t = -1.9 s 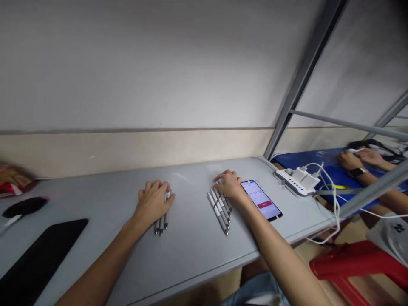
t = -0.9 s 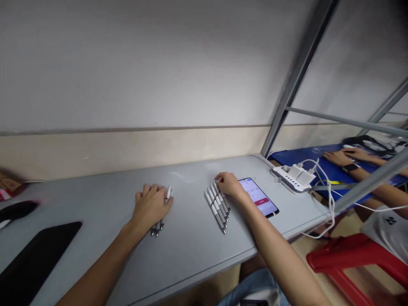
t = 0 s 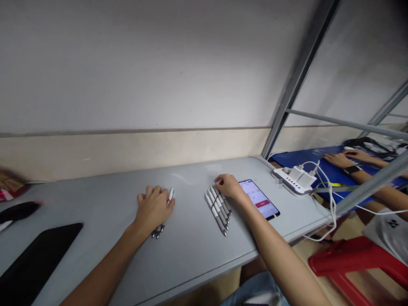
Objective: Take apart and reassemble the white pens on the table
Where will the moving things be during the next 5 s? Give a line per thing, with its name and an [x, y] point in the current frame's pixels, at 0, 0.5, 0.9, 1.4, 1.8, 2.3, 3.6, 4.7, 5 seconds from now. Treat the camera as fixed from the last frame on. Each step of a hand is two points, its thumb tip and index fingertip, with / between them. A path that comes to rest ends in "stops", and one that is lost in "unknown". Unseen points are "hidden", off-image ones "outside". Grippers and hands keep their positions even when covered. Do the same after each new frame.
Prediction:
white pen with gray grip: [167, 208] [167, 209] [169, 202] [189, 191] [190, 189] [189, 190] [190, 191] [194, 185] [190, 191]
left hand: [173, 198]/[167, 202] [173, 198]/[166, 203] [175, 196]/[169, 201] [189, 195]/[190, 196] [183, 193]/[184, 194] [173, 197]/[177, 203] [180, 193]/[180, 199] [177, 193]/[183, 190] [181, 195]/[183, 198]
right hand: [216, 186]/[215, 183] [215, 185]/[215, 182] [215, 184]/[215, 181] [196, 196]/[192, 182] [200, 183]/[204, 195] [199, 185]/[204, 195] [199, 188]/[196, 189] [207, 184]/[202, 182] [199, 191]/[194, 189]

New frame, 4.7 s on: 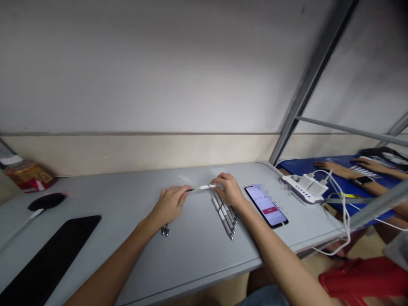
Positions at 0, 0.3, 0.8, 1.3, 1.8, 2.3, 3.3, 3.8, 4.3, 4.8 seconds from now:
white pen with gray grip: [203, 188] [199, 193] [200, 192] [202, 187] [201, 189] [202, 185] [202, 187] [209, 186] [222, 186] [221, 186]
left hand: [186, 194]/[192, 192] [191, 196]/[192, 199] [191, 195]/[192, 196] [186, 189]/[185, 187] [186, 192]/[181, 192] [183, 184]/[182, 194] [185, 189]/[184, 195] [201, 203]/[198, 199] [179, 190]/[178, 191] [175, 193]/[172, 190]
right hand: [215, 188]/[211, 185] [207, 194]/[202, 191] [206, 191]/[206, 198] [209, 186]/[207, 189] [208, 188]/[208, 194] [211, 184]/[207, 186] [211, 185]/[213, 193] [217, 175]/[210, 177] [221, 174]/[220, 168] [221, 174]/[219, 167]

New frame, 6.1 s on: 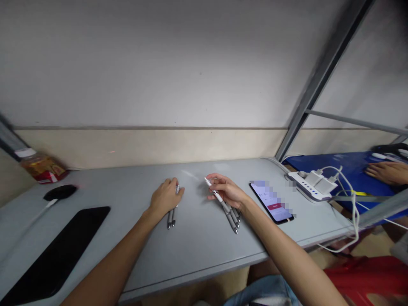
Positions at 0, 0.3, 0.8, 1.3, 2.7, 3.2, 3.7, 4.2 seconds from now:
white pen with gray grip: [216, 195] [220, 194] [218, 208] [224, 214] stops
white pen with gray grip: [175, 207] [175, 207] [175, 207] [175, 207] [204, 183] stops
left hand: [183, 188]/[178, 188] [183, 188]/[178, 188] [183, 188]/[178, 188] [183, 188]/[177, 187] [197, 188]/[198, 190] [191, 186]/[192, 193] [194, 186]/[194, 191] [195, 188]/[195, 187]
right hand: [211, 190]/[208, 179] [213, 181]/[212, 178] [209, 192]/[205, 187] [213, 205]/[210, 192] [213, 180]/[216, 192] [212, 183]/[211, 189] [212, 184]/[210, 183] [213, 186]/[210, 180]

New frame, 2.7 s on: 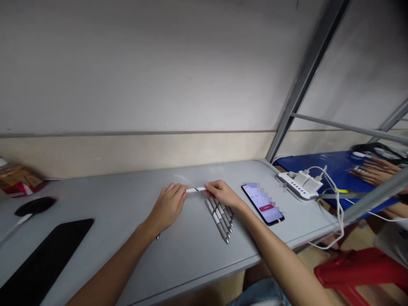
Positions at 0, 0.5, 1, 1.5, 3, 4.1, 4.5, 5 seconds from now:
left hand: [188, 194]/[189, 196] [183, 192]/[183, 200] [185, 193]/[185, 198] [186, 194]/[187, 193] [182, 193]/[187, 192] [187, 195]/[190, 197] [183, 189]/[184, 191] [181, 189]/[181, 193]
right hand: [204, 185]/[208, 198] [203, 189]/[202, 194] [204, 189]/[202, 188] [204, 192]/[201, 186] [209, 189]/[204, 186] [204, 187]/[203, 195] [206, 185]/[204, 188] [206, 185]/[203, 188]

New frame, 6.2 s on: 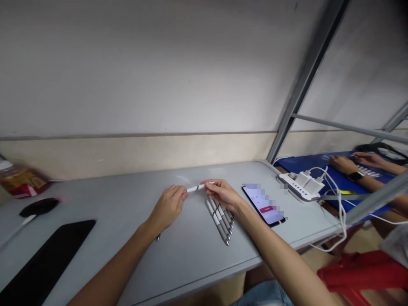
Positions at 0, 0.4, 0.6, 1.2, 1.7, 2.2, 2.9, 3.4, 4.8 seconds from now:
white pen with gray grip: [196, 188] [222, 185] [223, 187] [222, 187] [222, 187] [206, 214] [213, 222] stops
white pen with gray grip: [161, 220] [161, 220] [161, 220] [162, 215] [163, 214] [162, 215] [162, 215] [163, 215] [193, 190]
left hand: [186, 194]/[186, 200] [176, 189]/[174, 190] [172, 193]/[168, 196] [168, 198]/[168, 193] [169, 197]/[169, 192] [169, 198]/[170, 194] [169, 198]/[169, 195] [170, 200]/[171, 195] [185, 193]/[187, 198]
right hand: [205, 185]/[201, 187] [221, 170]/[218, 170] [223, 169]/[222, 167] [222, 169]/[221, 168] [221, 170]/[219, 170] [199, 200]/[199, 195] [202, 214]/[201, 202] [212, 182]/[211, 180] [204, 184]/[205, 197]

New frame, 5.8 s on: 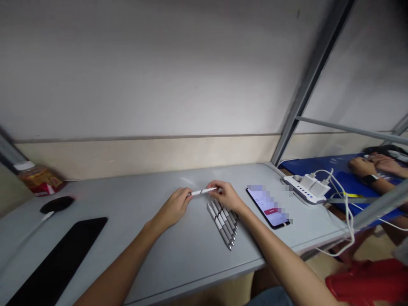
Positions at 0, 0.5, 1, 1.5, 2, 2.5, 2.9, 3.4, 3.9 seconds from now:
left hand: [192, 196]/[193, 198] [193, 197]/[195, 199] [191, 196]/[191, 203] [189, 193]/[194, 192] [193, 197]/[194, 200] [192, 192]/[193, 188] [188, 187]/[188, 188] [189, 189]/[187, 194] [190, 197]/[190, 206]
right hand: [210, 192]/[208, 193] [209, 194]/[206, 191] [215, 196]/[208, 196] [220, 188]/[214, 187] [210, 195]/[205, 192] [209, 189]/[207, 190] [210, 188]/[207, 189] [211, 187]/[208, 187] [208, 191]/[206, 191]

